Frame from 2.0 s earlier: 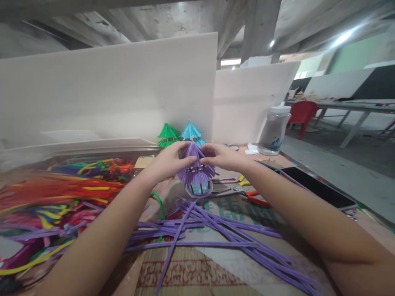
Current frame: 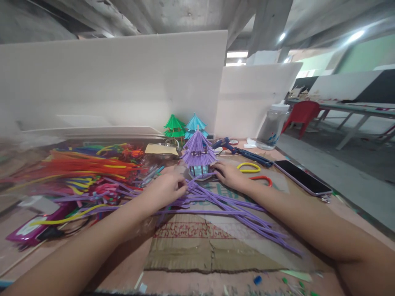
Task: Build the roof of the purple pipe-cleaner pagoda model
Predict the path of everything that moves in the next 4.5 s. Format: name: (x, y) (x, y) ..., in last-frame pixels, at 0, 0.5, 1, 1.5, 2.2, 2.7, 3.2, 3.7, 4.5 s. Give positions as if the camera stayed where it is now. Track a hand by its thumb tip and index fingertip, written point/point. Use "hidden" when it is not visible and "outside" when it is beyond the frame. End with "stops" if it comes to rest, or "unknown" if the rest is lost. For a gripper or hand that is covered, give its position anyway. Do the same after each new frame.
purple pipe cleaner: (186, 184) (212, 165) (251, 173) (242, 179) (224, 182) (215, 155) (203, 141) (200, 140) hidden
blue hot glue gun: (223, 144) (223, 144) (223, 144) (223, 144) (223, 144) (223, 144) (222, 143) (238, 130) (232, 136)
left hand: (187, 186)/(184, 191) (211, 170)/(207, 177) (221, 140)/(219, 139) (198, 135)/(198, 135) (207, 146)/(207, 150) (189, 131)/(187, 128) (173, 117)/(168, 114) (189, 135)/(187, 132) (197, 144)/(194, 143)
right hand: (214, 172)/(210, 169) (223, 155)/(215, 154) (222, 155)/(217, 163) (220, 160)/(222, 163) (216, 166)/(219, 173) (226, 133)/(233, 142) (222, 148)/(224, 146) (231, 132)/(232, 136) (218, 144)/(220, 143)

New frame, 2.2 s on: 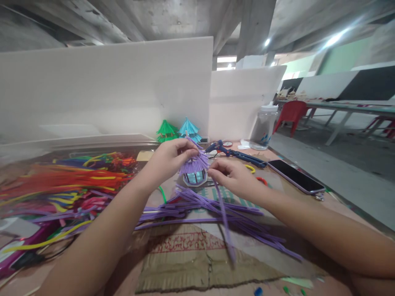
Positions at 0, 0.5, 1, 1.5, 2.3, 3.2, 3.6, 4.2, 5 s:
purple pipe cleaner: (217, 188) (207, 160) (193, 147) (191, 145) hidden hidden hidden hidden hidden
blue hot glue gun: (216, 147) (216, 147) (216, 145) (230, 132) (222, 139) (223, 140) stops
left hand: (199, 151)/(199, 156) (179, 137)/(178, 133) (162, 123)/(157, 120) (180, 141)/(179, 138) (189, 149)/(187, 148) stops
right hand: (209, 171)/(212, 178) (218, 137)/(226, 145) (216, 150)/(218, 148) (224, 135)/(225, 138) (210, 148)/(213, 146) (209, 148)/(213, 146) (209, 150)/(214, 146) (209, 150)/(213, 147) (208, 152)/(217, 151)

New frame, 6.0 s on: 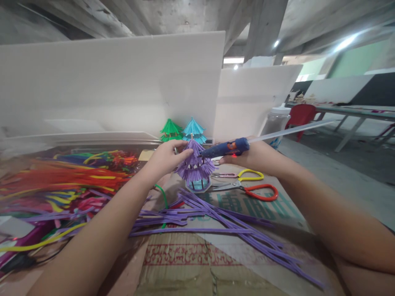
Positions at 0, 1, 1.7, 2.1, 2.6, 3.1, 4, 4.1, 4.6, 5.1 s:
blue hot glue gun: (230, 149) (234, 150) (230, 150) (230, 152) (229, 150) (230, 148) (232, 144) (232, 144) (233, 142) (234, 138)
right hand: (219, 160)/(219, 154) (227, 164)/(221, 157) (222, 162)/(224, 157) (220, 165)/(225, 159) (220, 161)/(223, 155) (218, 159)/(223, 153) (218, 155)/(224, 150) (218, 154)/(224, 149) (218, 151)/(225, 148) (220, 146)/(225, 146)

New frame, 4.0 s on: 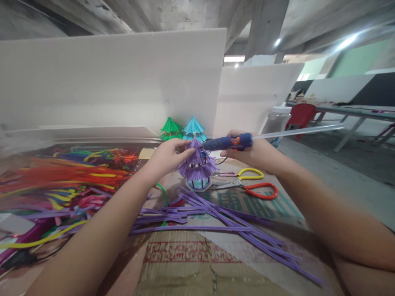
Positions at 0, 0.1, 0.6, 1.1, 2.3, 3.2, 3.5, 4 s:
blue hot glue gun: (232, 143) (232, 143) (233, 141) (235, 137) (237, 133) (235, 137) (233, 139) (232, 142)
right hand: (218, 153)/(224, 148) (218, 153)/(225, 148) (218, 150)/(226, 147) (221, 145)/(226, 144) (227, 138)/(242, 157) (222, 145)/(230, 154) (223, 149)/(226, 151) (223, 152)/(229, 154)

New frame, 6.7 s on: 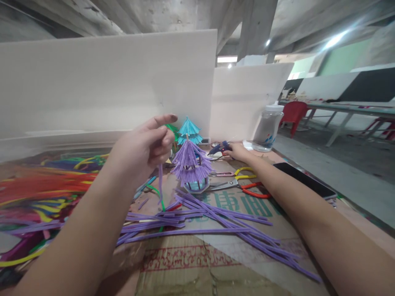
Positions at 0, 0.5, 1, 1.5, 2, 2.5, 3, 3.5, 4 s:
purple pipe cleaner: (160, 174) (161, 175) (162, 176) (174, 179) (192, 197) (226, 179) (218, 184) (217, 186) (213, 186)
left hand: (172, 131)/(175, 121) (175, 131)/(179, 122) (177, 131)/(179, 124) (181, 114)/(186, 115) (189, 107)/(198, 111) (178, 127)/(181, 125) (189, 140)/(190, 140) (190, 140)/(190, 142) (193, 140)/(190, 145)

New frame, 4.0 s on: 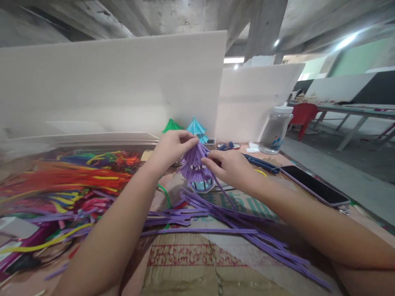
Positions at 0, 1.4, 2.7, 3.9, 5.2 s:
purple pipe cleaner: (220, 186) (218, 193) (209, 188) stops
left hand: (201, 140)/(198, 144) (200, 139)/(197, 143) (203, 149)/(198, 144) (207, 152)/(202, 146) (186, 131)/(184, 135)
right hand: (203, 160)/(212, 169) (202, 168)/(201, 182) (206, 163)/(212, 177) (215, 165)/(214, 167) (217, 168)/(216, 168)

